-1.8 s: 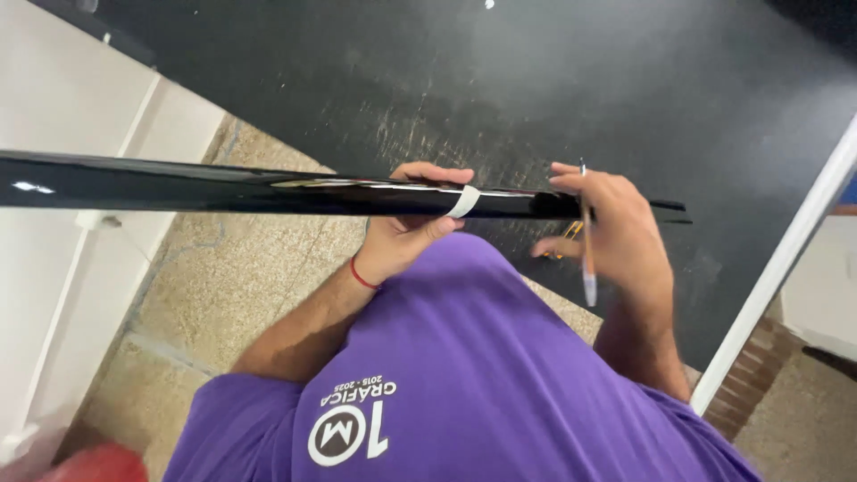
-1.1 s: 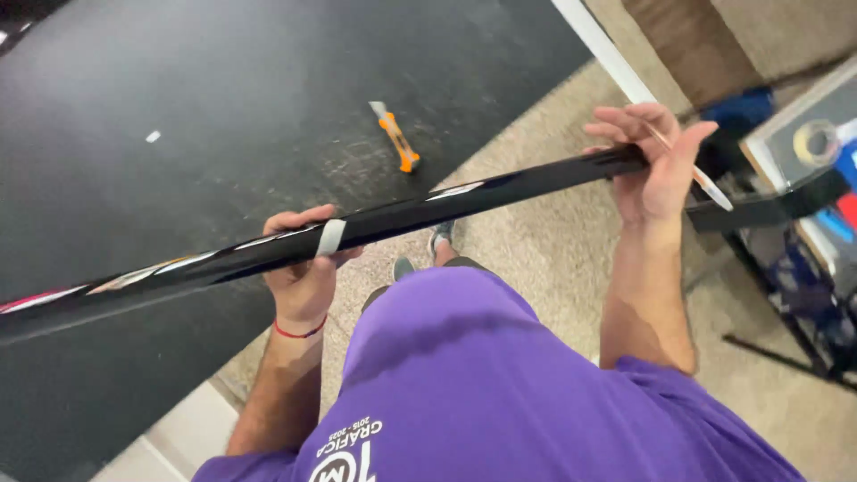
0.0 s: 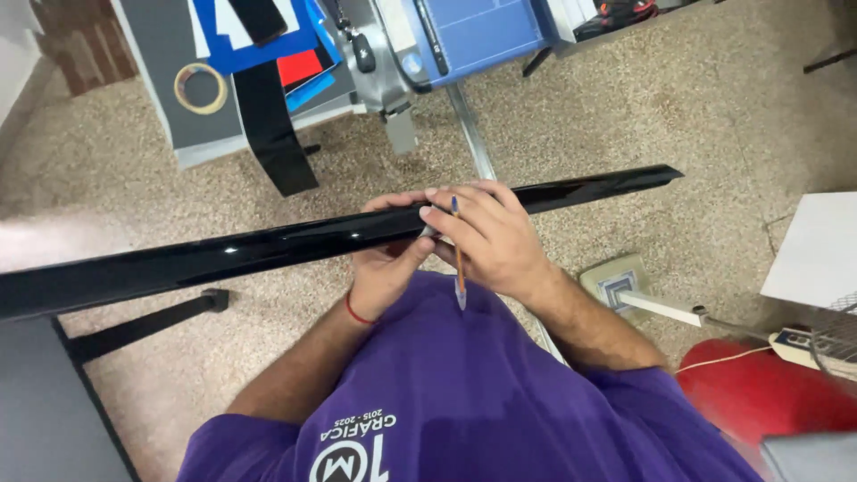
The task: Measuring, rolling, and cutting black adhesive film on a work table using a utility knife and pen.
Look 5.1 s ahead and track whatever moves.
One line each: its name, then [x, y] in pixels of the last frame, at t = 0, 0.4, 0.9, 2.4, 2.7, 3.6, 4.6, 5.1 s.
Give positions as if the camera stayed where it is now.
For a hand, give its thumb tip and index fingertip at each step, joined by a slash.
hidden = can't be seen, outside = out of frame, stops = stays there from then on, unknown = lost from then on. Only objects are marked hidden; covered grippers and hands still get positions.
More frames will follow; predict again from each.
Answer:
long glossy black film roll: [315, 240] outside outside outside hidden hidden hidden hidden
orange ballpoint pen: [458, 254] [586, 15] outside outside [412, 153] outside outside outside
left hand: [430, 240]/[402, 204] [476, 74]/[458, 22] [448, 26]/[429, 16] [461, 67]/[444, 55] [405, 174]/[363, 158] outside outside outside
right hand: [419, 240]/[422, 213] outside outside outside [391, 163]/[405, 144] outside outside outside

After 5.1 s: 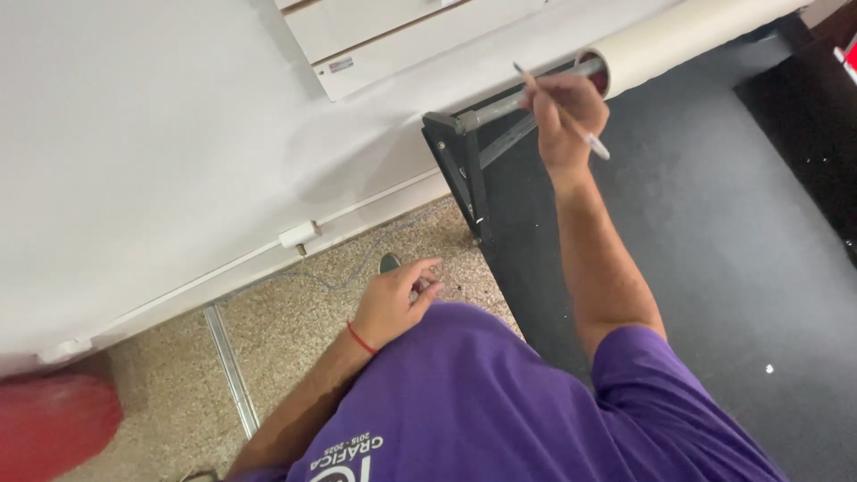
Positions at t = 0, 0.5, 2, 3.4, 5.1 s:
orange ballpoint pen: [561, 111] outside outside [542, 112] [508, 8]
left hand: [440, 287]/[440, 261] [393, 199]/[394, 176] [404, 190]/[406, 172] [368, 153]/[370, 139] unknown
right hand: [538, 92]/[540, 85] outside outside [500, 118]/[506, 123] outside

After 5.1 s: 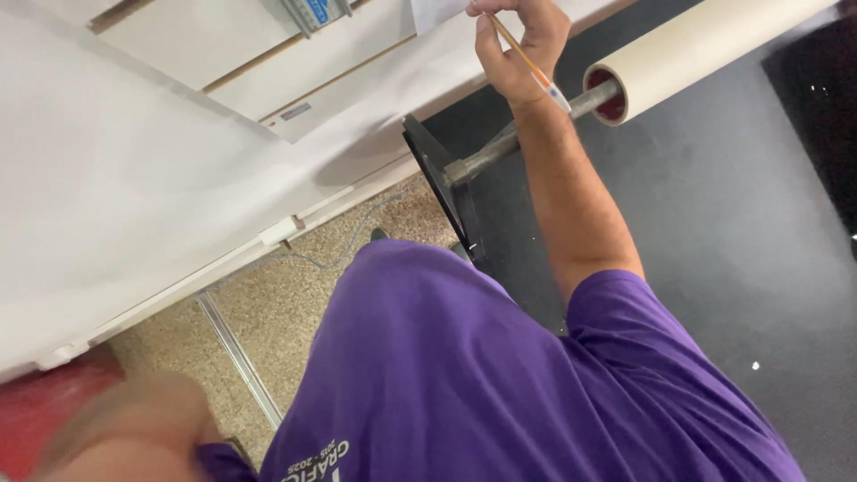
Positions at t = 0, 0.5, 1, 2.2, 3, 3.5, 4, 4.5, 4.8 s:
orange ballpoint pen: [525, 58] [491, 71] [471, 71] [506, 56] [504, 55] [511, 52] [510, 55] [565, 75] [597, 171]
right hand: [490, 15]/[482, 15] [461, 35]/[454, 37] [439, 32]/[440, 39] [471, 3]/[478, 15] [467, 3]/[476, 13] outside/[481, 17] [468, 2]/[477, 21] [522, 10]/[527, 19] [541, 191]/[531, 186]

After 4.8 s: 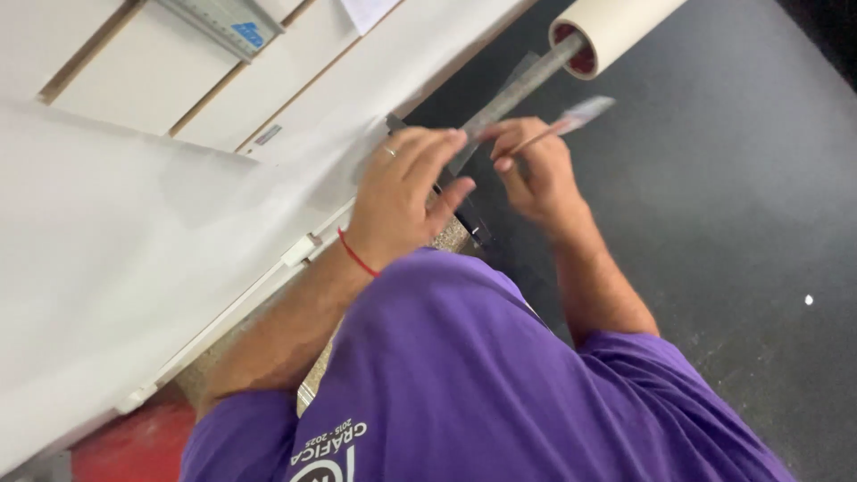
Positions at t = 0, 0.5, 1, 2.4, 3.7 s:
orange ballpoint pen: [553, 130] [545, 228] [500, 128] hidden hidden
left hand: [473, 188]/[466, 136] [522, 241]/[522, 234] [490, 138]/[489, 120] [683, 413]/[709, 406] [723, 462]/[744, 452]
right hand: [498, 163]/[493, 160] [523, 291]/[534, 271] [519, 431]/[532, 423] outside outside

